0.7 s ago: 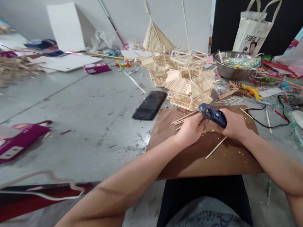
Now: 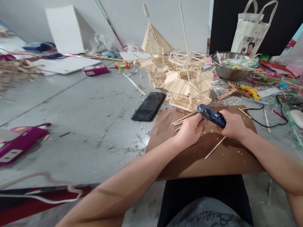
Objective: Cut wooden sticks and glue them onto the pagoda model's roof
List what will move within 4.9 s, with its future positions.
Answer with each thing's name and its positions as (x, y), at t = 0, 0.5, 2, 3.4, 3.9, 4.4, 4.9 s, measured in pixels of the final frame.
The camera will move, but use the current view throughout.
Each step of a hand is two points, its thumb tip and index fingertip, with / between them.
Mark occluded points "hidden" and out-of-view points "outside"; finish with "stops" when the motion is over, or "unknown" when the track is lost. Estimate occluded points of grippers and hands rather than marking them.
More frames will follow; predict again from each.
blue cutting pliers: (213, 116) (211, 114) (217, 107) (220, 104) (220, 106) (221, 105) (215, 113)
thin wooden stick: (204, 122) (205, 124) (205, 122) (193, 127) (193, 127) hidden hidden
thin wooden stick: (215, 148) (215, 148) (215, 148) (219, 144) (220, 142) (208, 117) (207, 117)
left hand: (205, 121)/(206, 126) (206, 121)/(205, 126) (208, 118)/(208, 121) (221, 144)/(211, 141) (211, 146)/(211, 147) (206, 124)/(205, 129) (206, 123)/(206, 123)
right hand: (218, 125)/(218, 116) (218, 123)/(218, 116) (221, 115)/(222, 112) (223, 113)/(224, 103) (223, 114)/(223, 103) (223, 114)/(224, 103) (219, 122)/(217, 108)

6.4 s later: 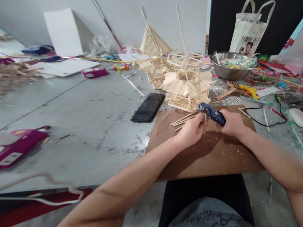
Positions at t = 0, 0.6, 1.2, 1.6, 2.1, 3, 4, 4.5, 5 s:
blue cutting pliers: (213, 114) (219, 106) (212, 112) (212, 113) (212, 113) (228, 104) (229, 111) stops
yellow hot glue gun: (249, 90) (249, 90) (249, 90) (249, 90) (249, 90) (249, 90) (249, 90) (253, 89) (258, 69)
thin wooden stick: (205, 120) (205, 119) (206, 120) (205, 121) (205, 122) (194, 107) (161, 39) (167, 48) (172, 52)
left hand: (204, 124)/(205, 125) (206, 122)/(208, 121) (206, 123)/(206, 125) (205, 123)/(205, 125) (205, 124)/(206, 125) (198, 109)/(199, 106) (166, 36)/(165, 42) (170, 48)/(168, 50) (174, 53)/(174, 56)
right hand: (218, 123)/(218, 117) (221, 116)/(221, 107) (218, 122)/(216, 112) (217, 122)/(216, 113) (218, 122)/(219, 117) (225, 111)/(236, 104) (250, 96)/(252, 97) (255, 92)/(256, 92) (259, 80)/(261, 78)

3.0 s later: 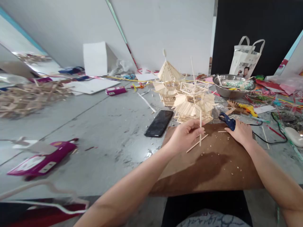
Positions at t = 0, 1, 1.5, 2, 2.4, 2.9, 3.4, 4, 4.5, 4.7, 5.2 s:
blue cutting pliers: (229, 122) (230, 129) stops
yellow hot glue gun: (248, 109) (248, 109) (251, 108) (252, 94) (247, 84) (236, 81) (221, 85) (222, 83) (236, 89) stops
thin wooden stick: (200, 128) (179, 79) (182, 84) (185, 86) (185, 85) (185, 84) (183, 84) (183, 83) (147, 89) (147, 96) (156, 96)
left hand: (203, 130)/(204, 127) (182, 77)/(181, 81) (184, 84)/(183, 86) (186, 87)/(186, 89) (194, 95)/(192, 97) (186, 88)/(183, 92) (185, 83)/(182, 89) (185, 83)/(182, 89) (153, 85)/(152, 87) (149, 93)/(151, 91) (151, 88)/(152, 88)
right hand: (226, 128)/(236, 122) (248, 113)/(250, 114) (252, 110)/(254, 110) (255, 102)/(256, 100) (245, 92)/(243, 93) (235, 92)/(233, 89) (219, 96)/(217, 94) (221, 94)/(220, 94) (233, 98)/(233, 98) stops

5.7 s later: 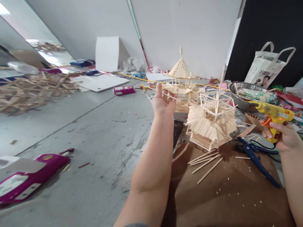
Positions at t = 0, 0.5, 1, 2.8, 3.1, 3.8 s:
yellow hot glue gun: (276, 114) (275, 114) (274, 114) (270, 115) stops
thin wooden stick: (167, 95) (171, 93) (173, 94) (175, 90) (176, 89) (176, 79)
stick pagoda with finished pointed roof: (181, 85) (184, 83) (185, 83) (185, 83) (185, 82) (186, 81)
left hand: (159, 84)/(163, 84) (161, 83)/(163, 77) (165, 82)/(166, 78) (181, 89)/(182, 86) (182, 89)/(184, 87) (178, 80)/(178, 86)
right hand: (270, 125)/(269, 117) (270, 125)/(267, 121) (268, 124)/(265, 119) (265, 125)/(262, 121) stops

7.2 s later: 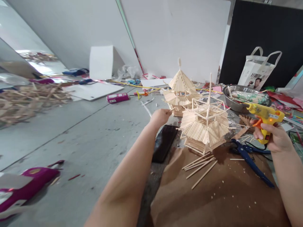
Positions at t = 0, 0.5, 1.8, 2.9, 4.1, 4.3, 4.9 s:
yellow hot glue gun: (267, 115) (269, 115) (253, 102) (250, 103) stops
thin wooden stick: (170, 111) (189, 104) (205, 107) (208, 108) stops
left hand: (173, 112)/(171, 117) (194, 102)/(198, 103) (208, 109)/(207, 117) (209, 113)/(209, 121) (209, 113)/(209, 121) (208, 112)/(208, 119) (207, 112)/(206, 120)
right hand: (261, 126)/(259, 116) (263, 126)/(261, 121) (249, 110)/(243, 108) (247, 109)/(242, 113) (247, 110)/(245, 119) (246, 111)/(244, 118) (246, 110)/(242, 117)

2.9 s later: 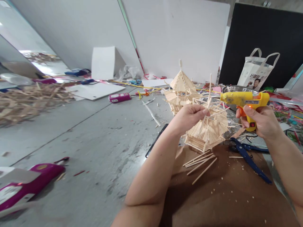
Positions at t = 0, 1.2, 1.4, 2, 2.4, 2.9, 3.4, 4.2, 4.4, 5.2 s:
yellow hot glue gun: (247, 102) (246, 103) (246, 104) (246, 102) (244, 104) (241, 110) (249, 109) (236, 114) stops
thin wooden stick: (208, 107) (208, 108) (207, 107) (207, 107) (206, 107) (200, 104) (207, 98) (196, 105) stops
left hand: (209, 111)/(209, 120) (209, 111)/(209, 119) (207, 110)/(208, 117) (207, 111)/(206, 118) (207, 109)/(207, 116) (202, 106)/(201, 111) (207, 101)/(200, 109) (198, 102)/(194, 111) stops
right hand: (245, 107)/(240, 111) (244, 108)/(243, 117) (243, 109)/(241, 117) (243, 108)/(240, 115) (241, 111)/(239, 115) (239, 117)/(237, 119) (247, 115)/(244, 119) (235, 122)/(236, 124) (234, 123)/(237, 125) (233, 122)/(240, 127)

